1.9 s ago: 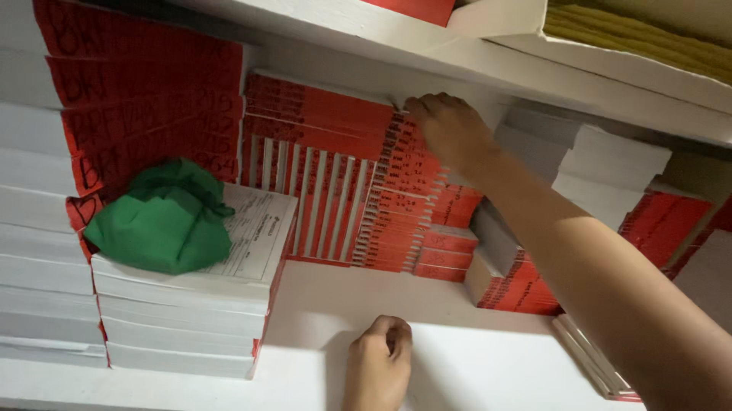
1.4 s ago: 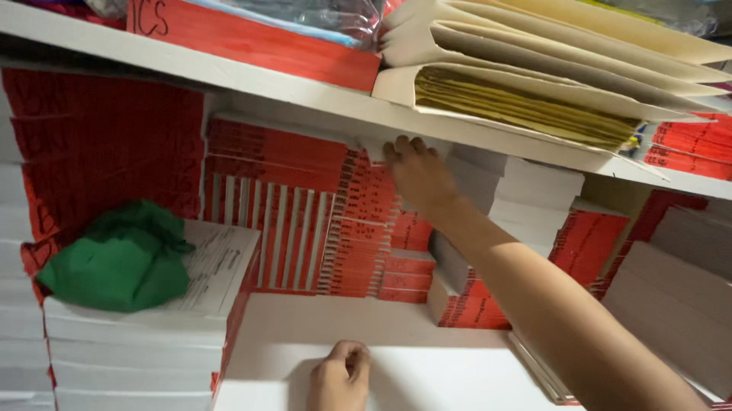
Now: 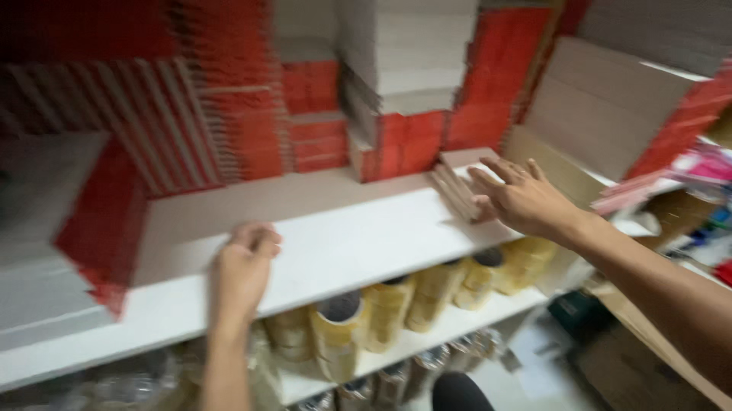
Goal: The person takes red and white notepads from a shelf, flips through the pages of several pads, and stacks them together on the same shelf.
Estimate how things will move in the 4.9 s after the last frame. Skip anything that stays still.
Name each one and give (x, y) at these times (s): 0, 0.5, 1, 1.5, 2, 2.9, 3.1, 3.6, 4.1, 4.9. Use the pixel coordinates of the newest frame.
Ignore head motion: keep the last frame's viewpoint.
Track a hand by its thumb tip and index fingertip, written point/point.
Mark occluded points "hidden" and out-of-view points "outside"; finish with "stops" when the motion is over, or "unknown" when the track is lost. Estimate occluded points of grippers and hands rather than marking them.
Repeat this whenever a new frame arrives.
red and white notepad: hidden outside outside outside outside (478, 163) (475, 171) (458, 201) hidden hidden
left hand: (274, 244)/(275, 241) (264, 241)/(273, 239) (266, 235)/(274, 237) (261, 233)/(271, 235) (261, 236)/(272, 236) (263, 249)/(269, 244) (265, 248)/(269, 244) (271, 241)/(274, 242) stops
right hand: (472, 205)/(470, 178) (280, 84)/(268, 59) outside/(263, 3) outside outside (515, 178)/(510, 172) (521, 193)/(509, 183) (399, 157)/(386, 139) (177, 3)/outside (269, 32)/(247, 14)

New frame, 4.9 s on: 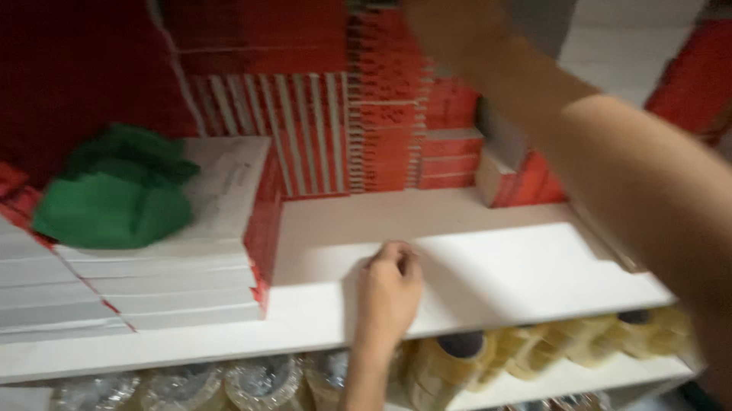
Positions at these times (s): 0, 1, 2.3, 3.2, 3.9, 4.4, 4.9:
red and white notepad: hidden (639, 210) (633, 224) (633, 224) hidden hidden hidden
red and white notepad: hidden hidden outside (655, 163) (639, 218) stops
red and white notepad: hidden hidden hidden hidden hidden (395, 11) (376, 27)
left hand: (413, 262)/(415, 261) (421, 280)/(411, 269) (429, 271)/(421, 265) (424, 278)/(423, 276) (422, 278)/(419, 274) (427, 272)/(425, 269) (423, 266)/(421, 263)
right hand: (448, 45)/(430, 25) (714, 265)/(700, 257) outside outside (711, 240)/(705, 212) (463, 62)/(458, 49) (340, 28)/(360, 14)

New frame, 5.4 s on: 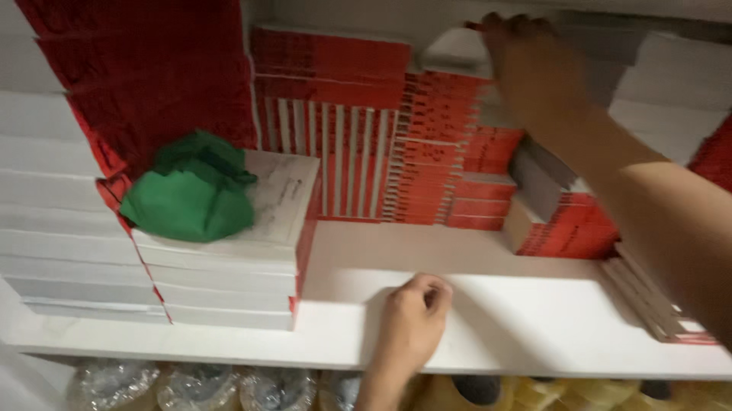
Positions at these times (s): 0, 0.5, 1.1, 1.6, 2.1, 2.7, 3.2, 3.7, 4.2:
red and white notepad: (457, 50) (700, 237) (730, 294) outside stops
red and white notepad: hidden (465, 73) (465, 73) (465, 73) (478, 71) (516, 80) (695, 147) outside (727, 282)
left hand: (445, 296)/(448, 299) (442, 303)/(440, 303) (446, 310)/(440, 306) (445, 192)/(435, 192) (473, 89)/(456, 73) (504, 80)/(498, 86) (677, 163)/(650, 188) outside (605, 210)/(594, 196)
right hand: (513, 65)/(497, 39) outside outside/(727, 318) (581, 349)/(581, 321) (588, 341)/(586, 316) (594, 335)/(588, 323) (600, 342)/(599, 340) (582, 357)/(579, 354) (586, 349)/(584, 338)

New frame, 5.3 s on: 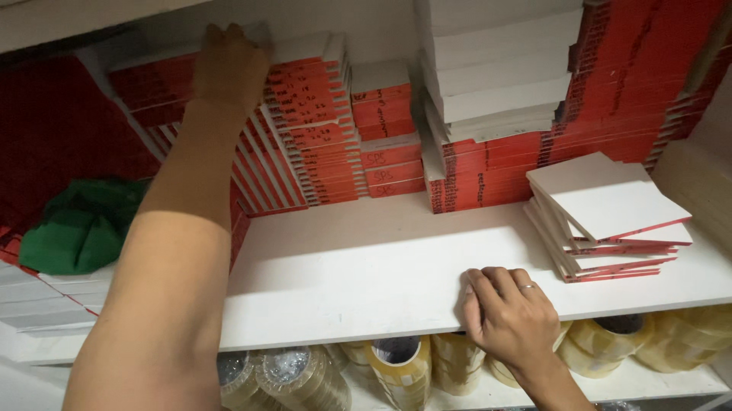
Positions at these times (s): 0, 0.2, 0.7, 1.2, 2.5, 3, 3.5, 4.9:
red and white notepad: (293, 49) (298, 51) (301, 50) (548, 110) (611, 185) (611, 185) (611, 185) hidden
red and white notepad: hidden hidden hidden (340, 63) (291, 67) (271, 53) (541, 183) (510, 200)
left hand: (241, 76)/(262, 61) (258, 73)/(268, 57) (252, 64)/(261, 46) (517, 123)/(526, 124) (339, 65)/(330, 55) (326, 68)/(328, 50) (535, 132)/(499, 127) (297, 274)/(292, 267)
right hand: (477, 291)/(471, 281) (479, 293)/(472, 280) (478, 298)/(473, 288) (484, 303)/(487, 303) (480, 300)/(474, 284) (479, 301)/(471, 285) (507, 397)/(487, 380) (371, 178)/(366, 173)

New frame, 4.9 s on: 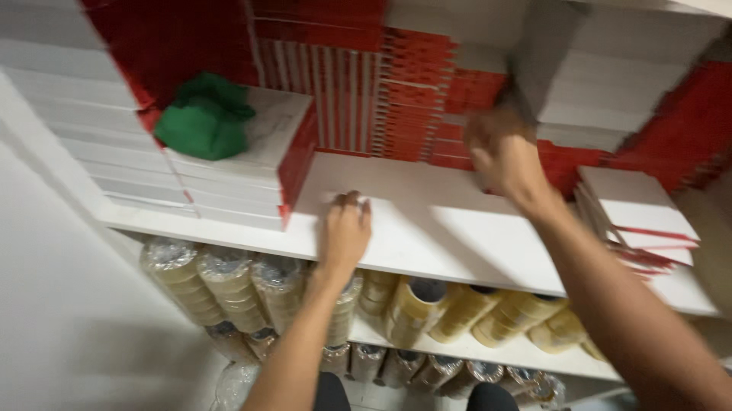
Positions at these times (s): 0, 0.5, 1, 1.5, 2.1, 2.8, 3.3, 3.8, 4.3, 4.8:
red and white notepad: (421, 23) (416, 27) (416, 15) (548, 177) (664, 208) (656, 199) (656, 199) (656, 199) (656, 199) hidden
red and white notepad: hidden hidden hidden (437, 28) (437, 28) (437, 28) (434, 25) (496, 45) (689, 180) (658, 197)
left hand: (369, 208)/(361, 201) (367, 210)/(366, 215) (364, 210)/(363, 217) (369, 221)/(369, 221) (372, 223)/(368, 218) (370, 219)/(368, 220) (369, 218)/(368, 220) (366, 221)/(367, 223) (369, 224)/(368, 219) (369, 227)/(367, 219)
right hand: (469, 146)/(466, 141) (383, 33)/(408, 9) (434, 18)/(431, 7) (593, 160)/(605, 153) (682, 249)/(668, 228) (508, 97)/(507, 83) (445, 46)/(450, 28) (555, 37)/(554, 45) outside (705, 235)/(696, 212)

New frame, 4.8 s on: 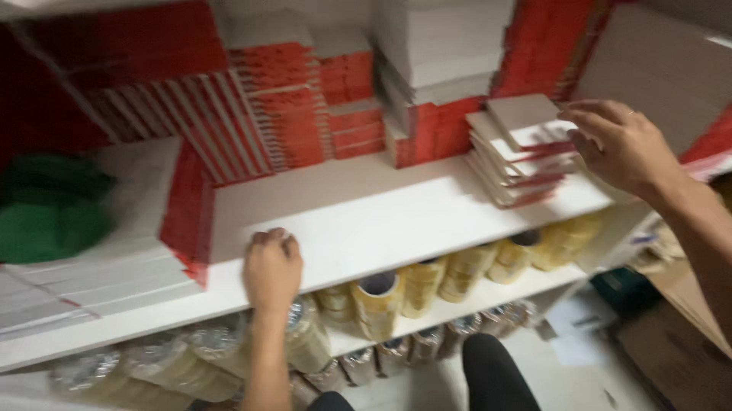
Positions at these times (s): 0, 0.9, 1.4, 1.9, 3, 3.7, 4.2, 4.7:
red and white notepad: (265, 31) (254, 32) (255, 29) (484, 116) (530, 122) stops
red and white notepad: hidden hidden hidden (269, 38) (269, 38) (261, 20) (454, 109) (523, 106)
right hand: (572, 141)/(559, 124) (230, 58)/(229, 23) (274, 18)/(269, 11) (514, 76)/(521, 84) (373, 102)/(374, 91) (292, 34)/(291, 8) (512, 63)/(490, 51) (584, 121)/(576, 111)

